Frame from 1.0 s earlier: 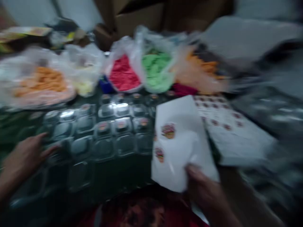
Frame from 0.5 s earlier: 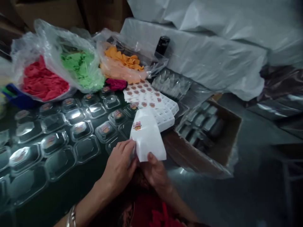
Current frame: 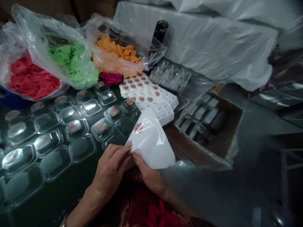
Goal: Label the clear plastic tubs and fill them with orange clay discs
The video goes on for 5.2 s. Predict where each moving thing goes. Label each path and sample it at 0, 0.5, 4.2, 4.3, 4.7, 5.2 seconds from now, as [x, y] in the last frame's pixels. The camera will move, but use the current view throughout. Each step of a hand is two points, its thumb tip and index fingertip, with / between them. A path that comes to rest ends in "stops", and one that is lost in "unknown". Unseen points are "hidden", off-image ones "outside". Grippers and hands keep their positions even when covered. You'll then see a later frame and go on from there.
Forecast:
white sheet of cartoon stickers: [150, 140] [130, 145] [114, 148] [117, 146] [138, 139] [152, 146]
cartoon logo sticker: [129, 146] [112, 151] hidden hidden hidden hidden
cartoon logo sticker: hidden hidden [94, 192] [96, 190] [109, 167] [112, 157]
left hand: [127, 155]/[130, 150] [107, 158]/[112, 159] unknown
right hand: [134, 155]/[130, 146] [125, 162]/[121, 153] [117, 167]/[114, 158] [120, 167]/[116, 157] [134, 158]/[133, 141] [120, 165]/[113, 158]

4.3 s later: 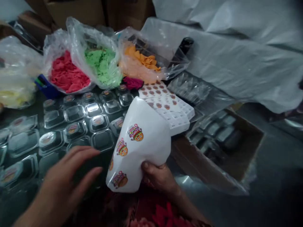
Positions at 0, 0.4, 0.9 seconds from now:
white sheet of cartoon stickers: [139, 144] [161, 141] [176, 148]
cartoon logo sticker: [119, 180] [134, 161] [137, 153]
left hand: [103, 165]/[104, 153] [133, 162]/[128, 149] [138, 166]/[142, 160]
right hand: [143, 163]/[136, 154] [157, 157]/[153, 142] [145, 160]/[136, 154]

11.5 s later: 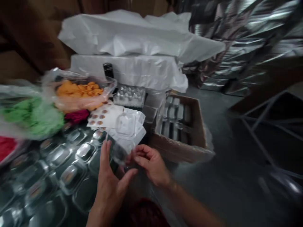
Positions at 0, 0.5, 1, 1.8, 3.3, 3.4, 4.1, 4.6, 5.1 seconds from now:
clear hinged plastic tub: [121, 140] [68, 167] [90, 159] outside outside outside outside outside outside
cartoon logo sticker: hidden [30, 156] [56, 146] hidden hidden hidden hidden outside hidden
left hand: [129, 166]/[104, 143] [64, 187]/[36, 167] [90, 180]/[58, 159] unknown
right hand: [134, 157]/[134, 152] [92, 171]/[93, 167] [173, 119]/[171, 121] outside unknown

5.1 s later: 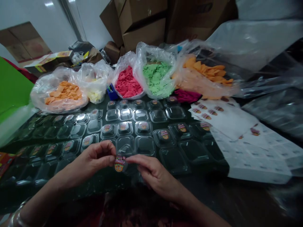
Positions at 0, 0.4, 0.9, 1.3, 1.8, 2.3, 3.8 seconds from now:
clear hinged plastic tub: [133, 173] [136, 180] [140, 169] [132, 164] [127, 168] [127, 168] [116, 175]
cartoon logo sticker: [120, 164] [129, 177] [137, 154] [114, 153] [120, 158] [120, 156] [109, 168]
left hand: [117, 158]/[116, 159] [131, 161]/[134, 162] [135, 160]/[134, 158] [111, 150]/[110, 152] [117, 150]/[115, 155] [117, 149]/[115, 154] [111, 161]/[111, 153]
right hand: [137, 169]/[126, 158] [132, 175]/[127, 185] [140, 156]/[133, 160] [134, 168]/[138, 145] [133, 165]/[133, 152] [133, 165]/[132, 152] [128, 186]/[124, 174]

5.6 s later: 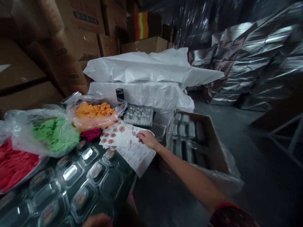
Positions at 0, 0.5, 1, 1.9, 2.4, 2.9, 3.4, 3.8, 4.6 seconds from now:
clear hinged plastic tub: [129, 137] [120, 137] [121, 139] [121, 139] [121, 139] [121, 139] [121, 139] [119, 138] [122, 140]
small white printed label: hidden hidden hidden hidden hidden [152, 156] [143, 152] [109, 128] [122, 136]
right hand: [138, 135]/[138, 140] [124, 133]/[126, 134] [161, 143]/[159, 147] [157, 156]/[155, 157] [164, 154]/[162, 158] [152, 154]/[152, 163] [142, 156]/[142, 161] [119, 138]/[118, 124] [124, 148]/[126, 129]

